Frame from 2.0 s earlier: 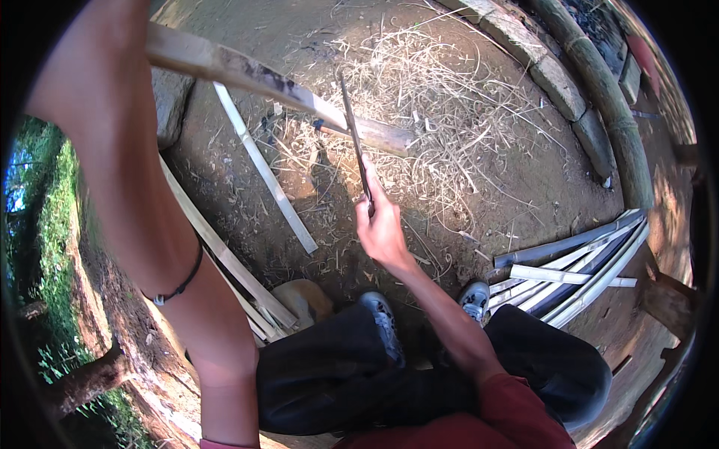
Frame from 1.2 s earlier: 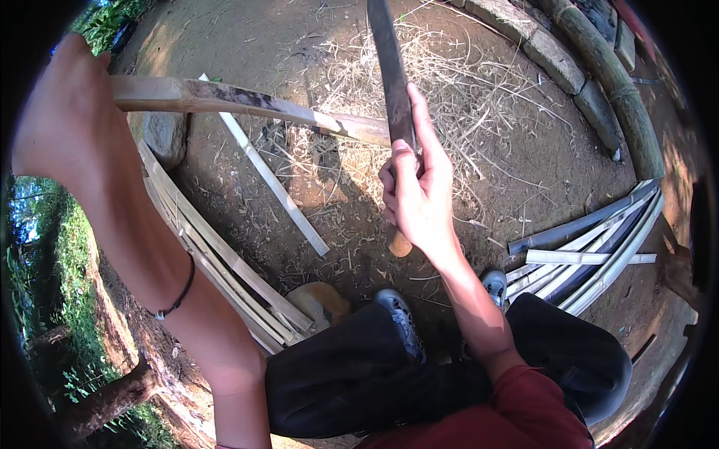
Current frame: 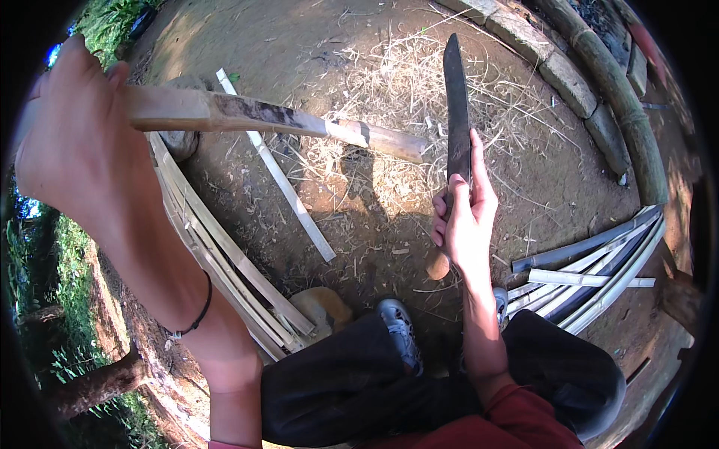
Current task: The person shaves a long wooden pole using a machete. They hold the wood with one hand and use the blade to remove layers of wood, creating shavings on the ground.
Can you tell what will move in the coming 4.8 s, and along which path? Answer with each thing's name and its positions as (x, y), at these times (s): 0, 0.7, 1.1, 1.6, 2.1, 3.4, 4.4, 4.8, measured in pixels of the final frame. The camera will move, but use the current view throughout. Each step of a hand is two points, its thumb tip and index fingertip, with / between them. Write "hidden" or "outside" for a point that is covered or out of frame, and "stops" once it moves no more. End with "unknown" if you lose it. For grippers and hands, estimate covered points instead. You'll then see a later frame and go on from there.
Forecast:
machete with wooden handle: (458, 146) (404, 124) (365, 117) (383, 110) (378, 113) (396, 143) (421, 159) (371, 148)
bamboo strip with dark blotches: (146, 107) (135, 121) (138, 114) (136, 115) (150, 103) (173, 82) (207, 80) (175, 92)
left hand: (94, 74)/(85, 69) (94, 94)/(80, 86) (99, 84)/(91, 101) (96, 85)/(80, 101) (103, 71)/(96, 104) unknown
right hand: (456, 179)/(472, 137) (406, 176)/(422, 116) (372, 169)/(380, 113) (381, 154)/(395, 100) (378, 170)/(385, 123) (404, 169)/(406, 132) (430, 194)/(432, 148) (386, 216)/(390, 161)

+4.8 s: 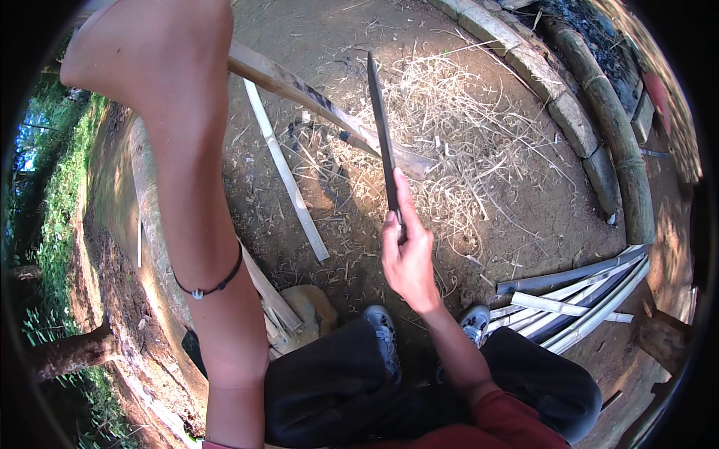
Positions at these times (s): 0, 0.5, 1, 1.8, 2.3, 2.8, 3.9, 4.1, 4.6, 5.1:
machete with wooden handle: (388, 157) (389, 179) (392, 190) (443, 175) (379, 164) (377, 164) (374, 140) (367, 131) (376, 163) (466, 64)
bamboo strip with dark blotches: (242, 59) (246, 57) (246, 66) (131, 5) outside (120, 10) outside (135, 3) (138, 9) outside
right hand: (392, 223)/(404, 172) (393, 219)/(398, 183) (394, 233)/(398, 203) (437, 198)/(452, 169) (379, 221)/(393, 167) (378, 208)/(388, 164) (373, 198)/(395, 131) (365, 200)/(389, 133) (377, 198)/(384, 153) (482, 107)/(475, 37)

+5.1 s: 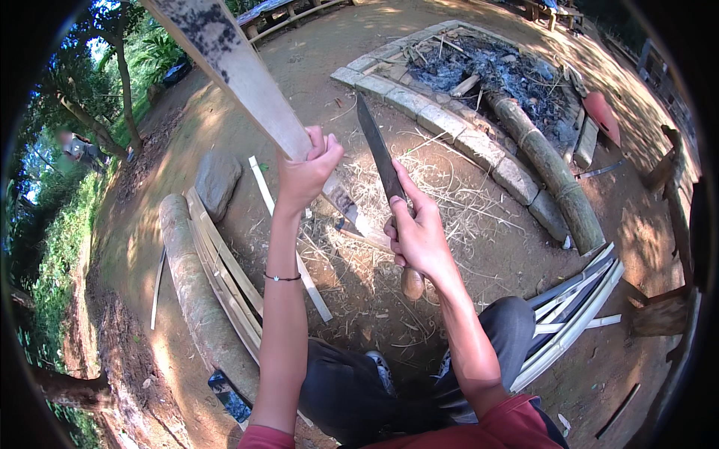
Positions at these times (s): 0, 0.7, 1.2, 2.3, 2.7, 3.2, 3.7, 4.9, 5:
machete with wooden handle: (390, 185) (345, 218) (319, 207) (309, 200) (321, 209) (322, 212) (332, 221) (321, 224) (318, 227)
bamboo strip with dark blotches: (294, 140) (240, 167) (228, 176) (244, 180) (244, 186) (244, 182) (237, 191) (235, 201) (235, 201)
left hand: (332, 137)/(310, 160) (268, 150)/(270, 176) (252, 155)/(255, 180) (208, 188)/(247, 178) (209, 193)/(248, 181) (211, 192)/(245, 181) (201, 195)/(236, 184) (197, 207)/(234, 198) (195, 208)/(233, 199)
right hand: (395, 203)/(395, 169) (360, 250)/(351, 210) (339, 262)/(336, 212) (331, 271)/(328, 213) (336, 267)/(332, 218) (341, 269)/(337, 221) (347, 268)/(344, 235) (341, 273)/(344, 236) (340, 275)/(341, 238)

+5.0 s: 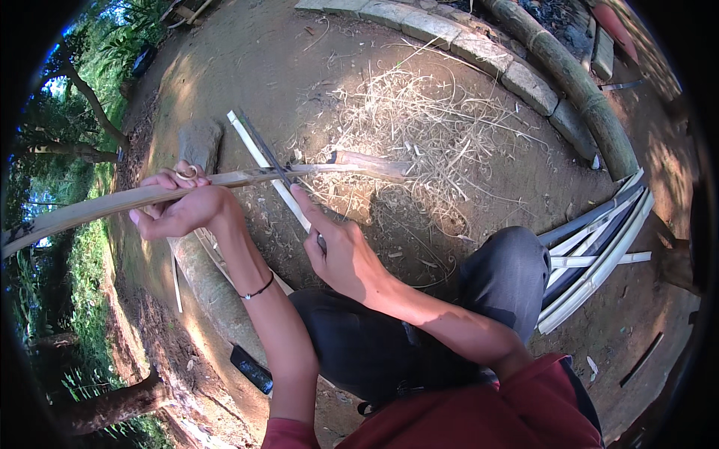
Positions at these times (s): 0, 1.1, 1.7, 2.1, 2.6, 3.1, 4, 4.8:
machete with wooden handle: (284, 180) (308, 174) (344, 179) (320, 174) (335, 182) (320, 179) (326, 176) (361, 191)
left hand: (125, 222)/(166, 189) (133, 199)/(177, 182) (128, 212)/(178, 187) (126, 218)/(181, 188) (125, 219)/(188, 191) (123, 217)/(189, 196) (121, 215)/(175, 190) (136, 213)/(183, 192)
right hand: (323, 232)/(316, 187) (334, 223)/(328, 184) (354, 214)/(353, 183) (339, 215)/(332, 179) (349, 217)/(347, 181) (339, 214)/(335, 174) (338, 219)/(337, 181) (366, 217)/(372, 192)

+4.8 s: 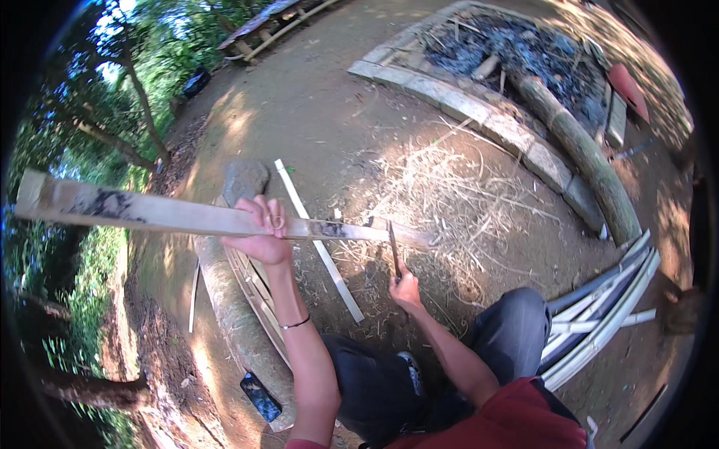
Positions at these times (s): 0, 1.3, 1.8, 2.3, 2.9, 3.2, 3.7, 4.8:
machete with wooden handle: (394, 253) (501, 218) (518, 251) (516, 271) stops
bamboo strip with dark blotches: (242, 222) (263, 158) (295, 158) (295, 196) (433, 175) (603, 224) (614, 334) (615, 323)
left hand: (210, 224)/(259, 220) (253, 153)/(283, 169) (268, 141)/(304, 172) (245, 173)/(290, 202) (377, 107)/(379, 107) (430, 211)/(416, 183) (388, 289)/(382, 277) (345, 283)/(341, 282)
right hand: (395, 276)/(403, 255) (507, 237)/(510, 206) (516, 269)/(522, 258) (487, 283)/(507, 252) (502, 295)/(510, 282) (585, 338)/(605, 324) (585, 359)/(600, 356) (515, 319)/(520, 309)

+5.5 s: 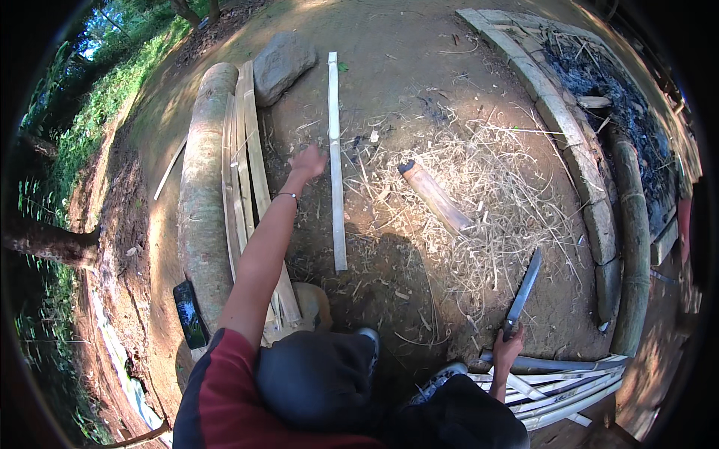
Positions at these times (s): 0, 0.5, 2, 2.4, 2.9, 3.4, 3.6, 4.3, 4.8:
machete with wooden handle: (520, 301) (524, 297) (533, 327) (543, 349) (532, 317) (505, 262) (462, 270) (460, 253) (450, 202)
plain pale bamboo strip: (336, 159) (343, 154) (425, 108) (492, 76) (481, 80) (444, 167) (475, 176) (508, 146) (513, 179)
left hand: (328, 154)/(317, 148) (338, 140)/(329, 141) outside/(377, 1) outside/(453, 6) unknown
right hand: (502, 334)/(520, 324) (508, 339)/(525, 325) (513, 357)/(525, 331) (522, 369)/(529, 345) (524, 325)/(522, 312) (508, 305)/(509, 259) (444, 310)/(477, 252) (428, 292)/(459, 243) (410, 300)/(470, 233)

